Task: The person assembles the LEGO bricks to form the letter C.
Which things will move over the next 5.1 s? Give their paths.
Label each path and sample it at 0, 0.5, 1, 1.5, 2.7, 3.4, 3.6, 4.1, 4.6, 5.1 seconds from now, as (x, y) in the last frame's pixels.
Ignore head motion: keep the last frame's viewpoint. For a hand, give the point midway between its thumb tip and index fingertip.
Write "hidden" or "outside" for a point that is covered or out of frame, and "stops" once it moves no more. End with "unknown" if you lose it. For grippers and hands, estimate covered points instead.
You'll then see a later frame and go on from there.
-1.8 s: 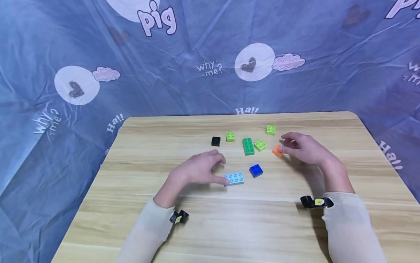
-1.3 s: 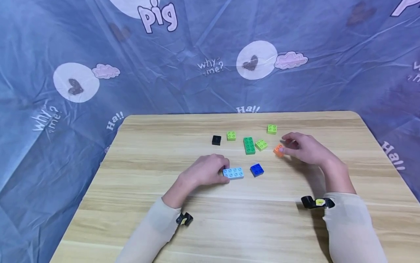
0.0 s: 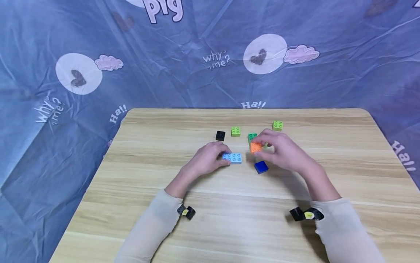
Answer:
orange 2x2 brick: (257, 148) (242, 156) stops
black 2x2 brick: (220, 136) (220, 136) (220, 136) (220, 136) (220, 136) (227, 140) (227, 141) (225, 156) stops
left hand: (236, 160) (235, 161) (235, 160) (235, 160) (225, 135) (234, 140) (233, 143) (230, 158) stops
right hand: (258, 150) (244, 158) stops

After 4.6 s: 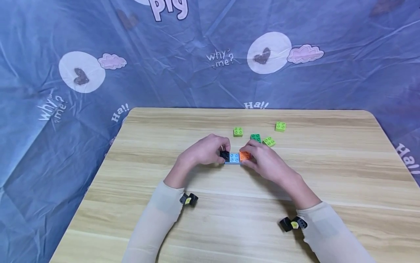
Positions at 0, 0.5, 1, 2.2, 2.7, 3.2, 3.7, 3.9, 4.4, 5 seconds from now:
light blue 2x4 brick: (234, 159) (235, 157) (235, 157) (234, 151) (234, 149) (239, 151) (242, 151) (243, 154) (243, 152) (244, 150)
orange 2x2 brick: (245, 156) (245, 155) (246, 155) (243, 147) (244, 146) (249, 149) (252, 150) (253, 148) (250, 151) hidden
black 2x2 brick: (225, 156) (226, 155) (226, 155) (225, 150) (225, 147) (229, 148) (232, 149) (234, 149) (233, 151) (231, 152)
lime green 2x2 brick: (269, 142) (269, 142) (269, 142) hidden (270, 142) (271, 141) (255, 138) (243, 144) (235, 145) (235, 146)
left hand: (230, 158) (232, 158) (231, 159) (232, 151) (233, 150) (237, 151) (240, 152) (241, 153) (240, 154) (239, 155)
right hand: (245, 159) (246, 158) (246, 157) (269, 149) (277, 141) (277, 142) (259, 140) (247, 144) (238, 145) (238, 146)

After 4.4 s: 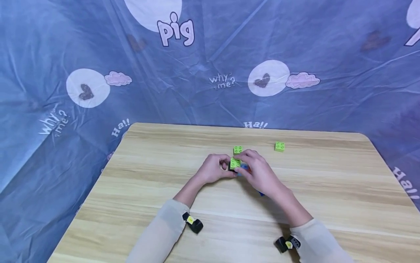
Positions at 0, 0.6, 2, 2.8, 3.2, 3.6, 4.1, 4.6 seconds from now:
lime green 2x2 brick: (280, 147) (280, 147) (280, 147) (280, 146) (280, 147) (259, 146) (236, 159) (235, 158)
right hand: (238, 164) (238, 165) (255, 154) (285, 144) (284, 146) (262, 147) (238, 160) (236, 160)

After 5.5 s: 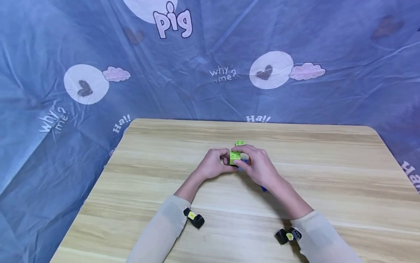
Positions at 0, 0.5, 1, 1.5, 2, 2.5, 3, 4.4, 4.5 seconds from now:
lime green 2x2 brick: (234, 162) (234, 162) (233, 162) (228, 160) stops
lime green 2x2 brick: (235, 156) (236, 157) (236, 157) (228, 153) (229, 156) (228, 156) (227, 153) (225, 156) (225, 156)
lime green 2x2 brick: (240, 143) (240, 143) (240, 143) (240, 143) (240, 143) (238, 145) (234, 139) (224, 150) (225, 150)
right hand: (236, 157) (237, 158) (238, 157) (265, 141) (250, 144) (243, 146) (239, 139) (229, 151) (229, 151)

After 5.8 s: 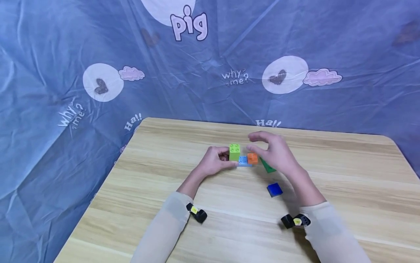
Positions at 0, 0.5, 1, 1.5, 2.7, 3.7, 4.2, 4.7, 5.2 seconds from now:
dark green 2x4 brick: (268, 166) (268, 166) (266, 163) (263, 153) (250, 144) (241, 149) stops
right hand: (253, 143) (268, 150) (268, 162) (264, 154) (250, 144) (241, 149) (240, 150) (263, 146) (273, 187)

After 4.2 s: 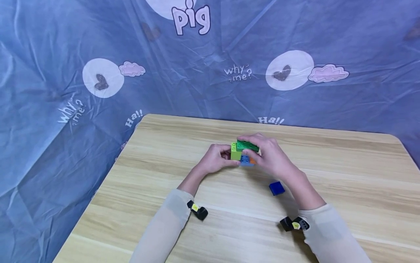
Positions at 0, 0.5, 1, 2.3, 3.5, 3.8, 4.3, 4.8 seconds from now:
dark blue 2x2 brick: (276, 188) (276, 188) (276, 188) (271, 157) (263, 150) stops
left hand: (243, 161) (244, 161) (244, 161) (245, 161) (253, 145) stops
right hand: (245, 145) (269, 142) (279, 182) (275, 158) (266, 149) stops

